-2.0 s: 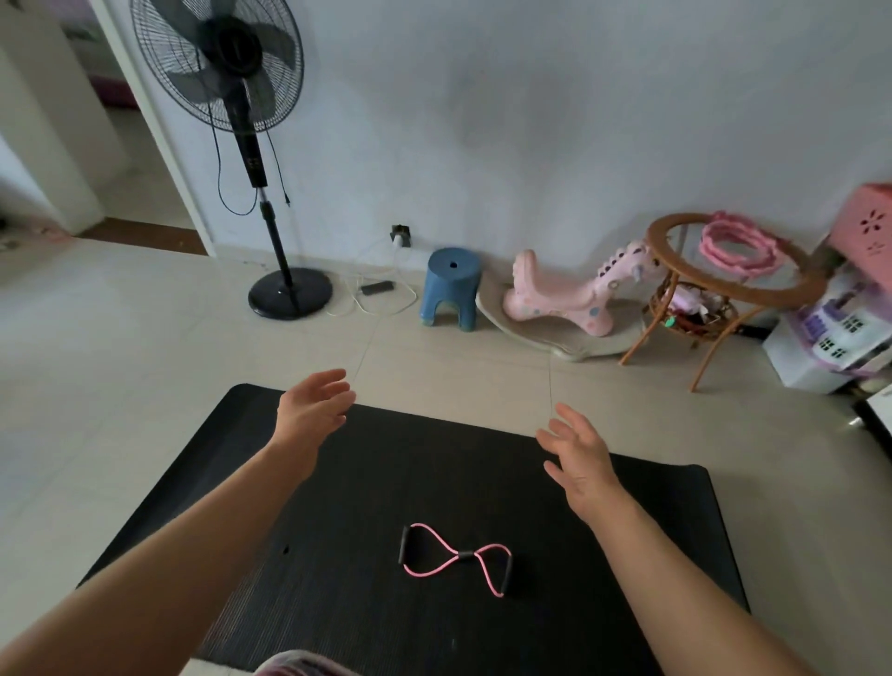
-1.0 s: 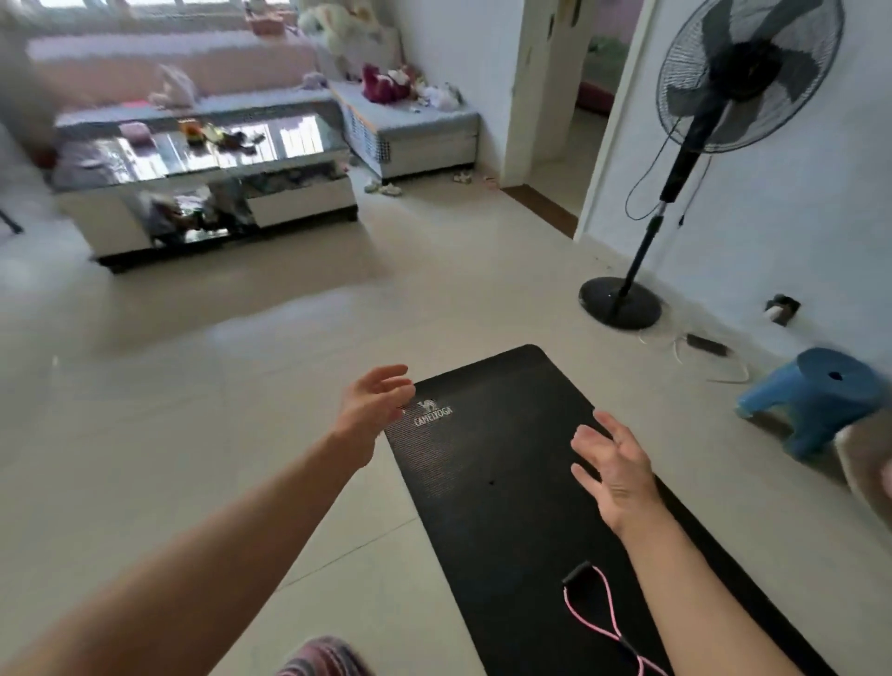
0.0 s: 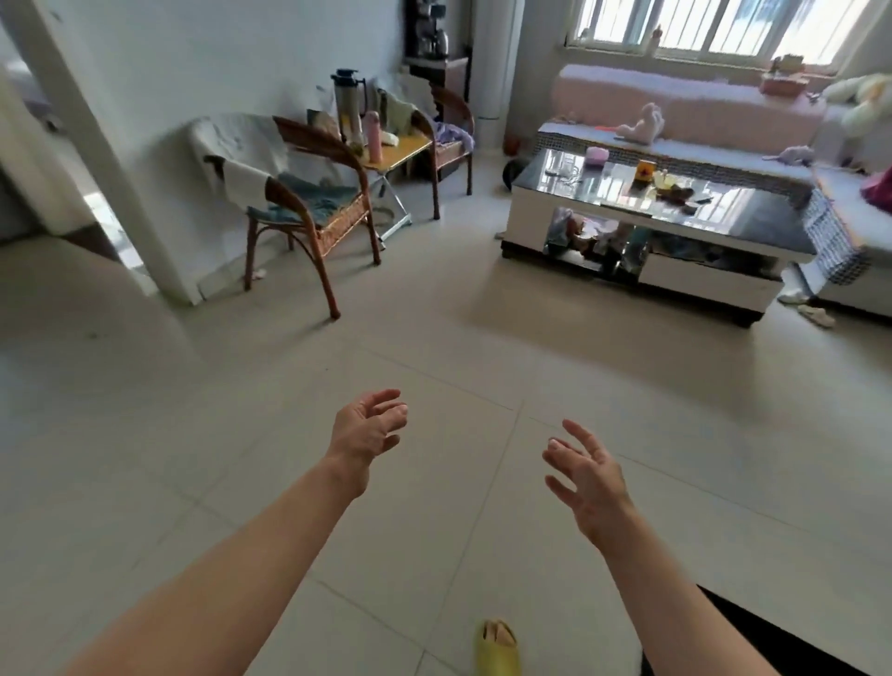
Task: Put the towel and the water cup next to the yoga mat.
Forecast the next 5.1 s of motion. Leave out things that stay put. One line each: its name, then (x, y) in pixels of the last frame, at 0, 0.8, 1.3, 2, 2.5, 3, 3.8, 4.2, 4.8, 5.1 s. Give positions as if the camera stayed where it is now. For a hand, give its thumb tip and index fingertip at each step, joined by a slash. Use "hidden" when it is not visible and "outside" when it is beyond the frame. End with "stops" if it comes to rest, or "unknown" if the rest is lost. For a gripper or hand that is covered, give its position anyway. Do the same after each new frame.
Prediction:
white towel: (245, 184) (245, 184) (245, 184) (245, 184) (245, 184) (243, 184) (257, 155) (257, 119) (265, 128) (278, 122)
left hand: (404, 408)/(401, 392) (371, 262)/(365, 255) (342, 190)/(336, 184) (307, 145)/(301, 141) (252, 138)/(246, 138) (229, 140)/(222, 139) (218, 134)/(225, 144) (215, 107)/(242, 103) (242, 90)/(251, 88) (256, 77)/(265, 82)
right hand: (548, 447)/(557, 419) (461, 256)/(460, 244) (407, 181)/(407, 173) (343, 138)/(341, 134) (280, 138)/(278, 138) (256, 163)/(265, 174) (250, 125)/(243, 116) (249, 87)/(235, 82) (257, 97)/(251, 94) (275, 81)/(282, 88)

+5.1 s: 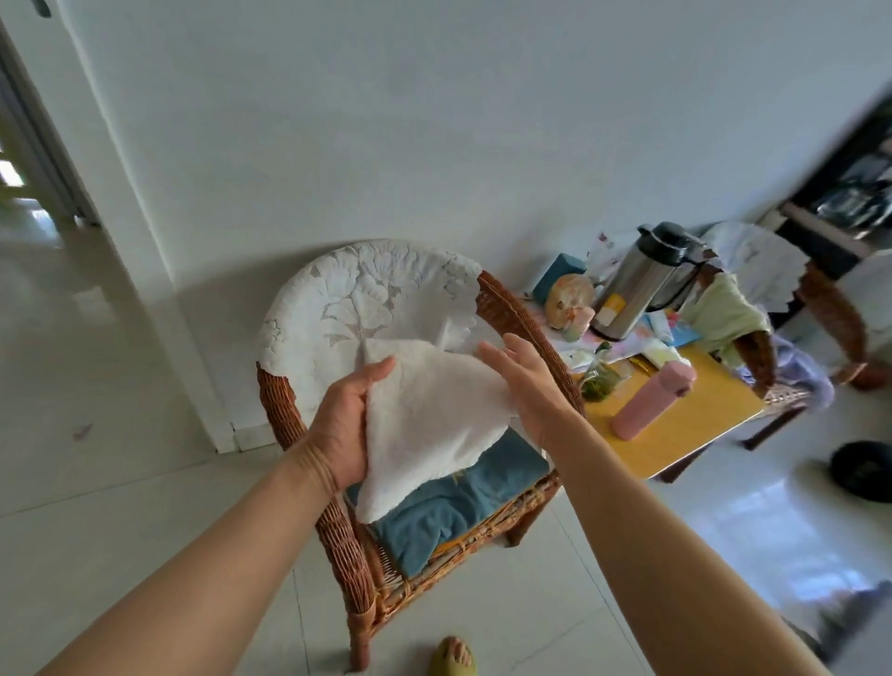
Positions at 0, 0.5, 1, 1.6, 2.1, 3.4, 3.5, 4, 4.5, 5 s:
white towel: (429, 418) (571, 390) (614, 380) (608, 379) (585, 351) hidden hidden hidden hidden hidden
pink water bottle: (652, 400) (652, 400) (652, 400) (647, 398) (664, 328) outside outside hidden hidden hidden
left hand: (398, 363)/(431, 364) (585, 335)/(600, 341) (647, 326)/(641, 332) (639, 326)/(638, 331) (623, 296)/(608, 301) unknown
right hand: (476, 343)/(498, 334) (652, 354)/(655, 348) (670, 372)/(704, 371) (652, 385)/(669, 376) (673, 313)/(690, 297) outside unknown

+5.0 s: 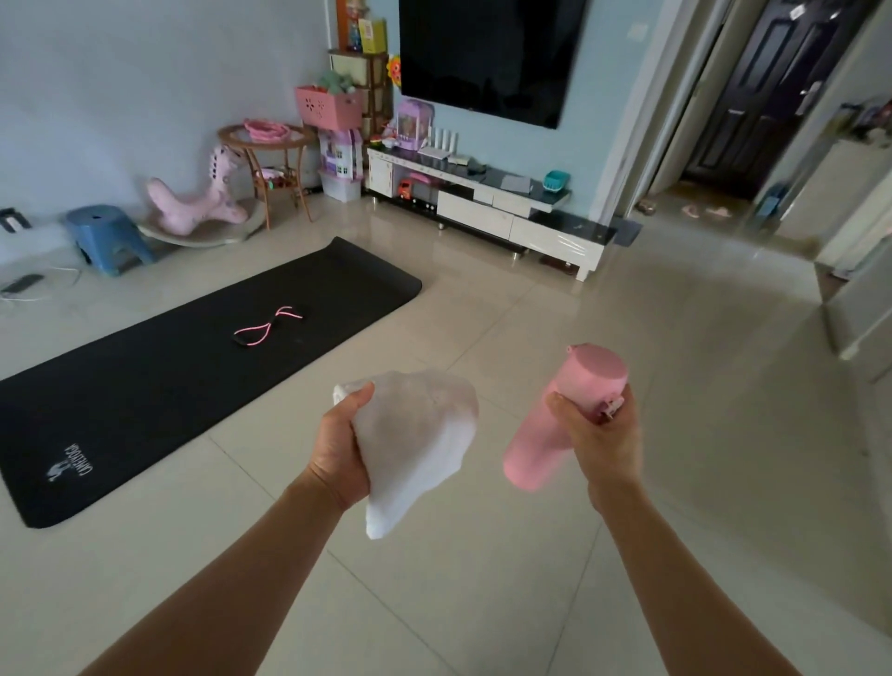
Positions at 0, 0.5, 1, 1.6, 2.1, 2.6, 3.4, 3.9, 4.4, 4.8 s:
white towel: (408, 439) (486, 305) (502, 254) (494, 189) (491, 174) (460, 171) (427, 241) (419, 277) stops
pink water bottle: (564, 417) (579, 287) (566, 230) (542, 168) (531, 149) (487, 153) (447, 227) (436, 269) (431, 276) (431, 277)
left hand: (378, 389)/(405, 391) (465, 273)/(477, 279) (481, 232)/(494, 233) (479, 172)/(485, 174) (477, 159)/(478, 162) (447, 157)/(446, 163) (415, 236)/(416, 236) (408, 271)/(411, 269) stops
right hand: (547, 401)/(579, 379) (565, 284)/(585, 264) (556, 229)/(569, 214) (532, 171)/(542, 157) (520, 154)/(525, 143) (478, 160)/(482, 150) (440, 232)/(443, 224) (429, 273)/(433, 267) (424, 280)/(426, 274) (424, 283)/(427, 275)

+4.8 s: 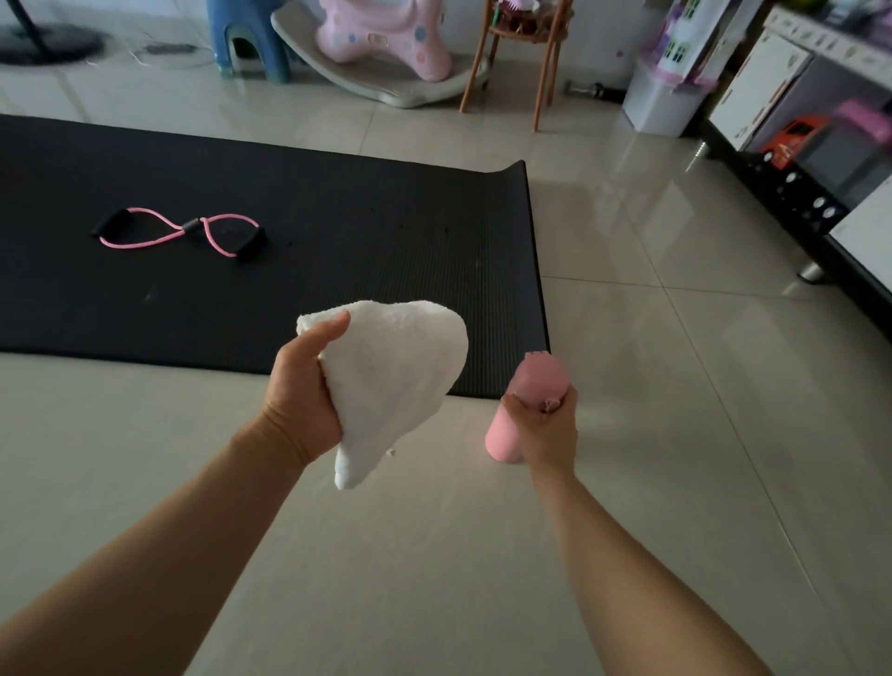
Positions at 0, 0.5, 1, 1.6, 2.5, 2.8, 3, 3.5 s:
white towel: (389, 376) (367, 353) (401, 357) (406, 327) (402, 309) (376, 356) (385, 369) (441, 430)
pink water bottle: (527, 407) (501, 428) stops
left hand: (350, 322)/(383, 317) (339, 336)/(364, 313) (338, 303)/(343, 314) (335, 284)/(351, 248) (355, 287)/(328, 298) (385, 316)/(380, 323) (389, 335)/(387, 329) (437, 417)/(420, 371)
right hand: (503, 398)/(543, 379) (473, 296)/(473, 312) (474, 312)/(468, 301) (469, 329)/(477, 268) (426, 365)/(446, 335) (379, 436)/(397, 403) (403, 414)/(438, 371) (464, 491)/(475, 477)

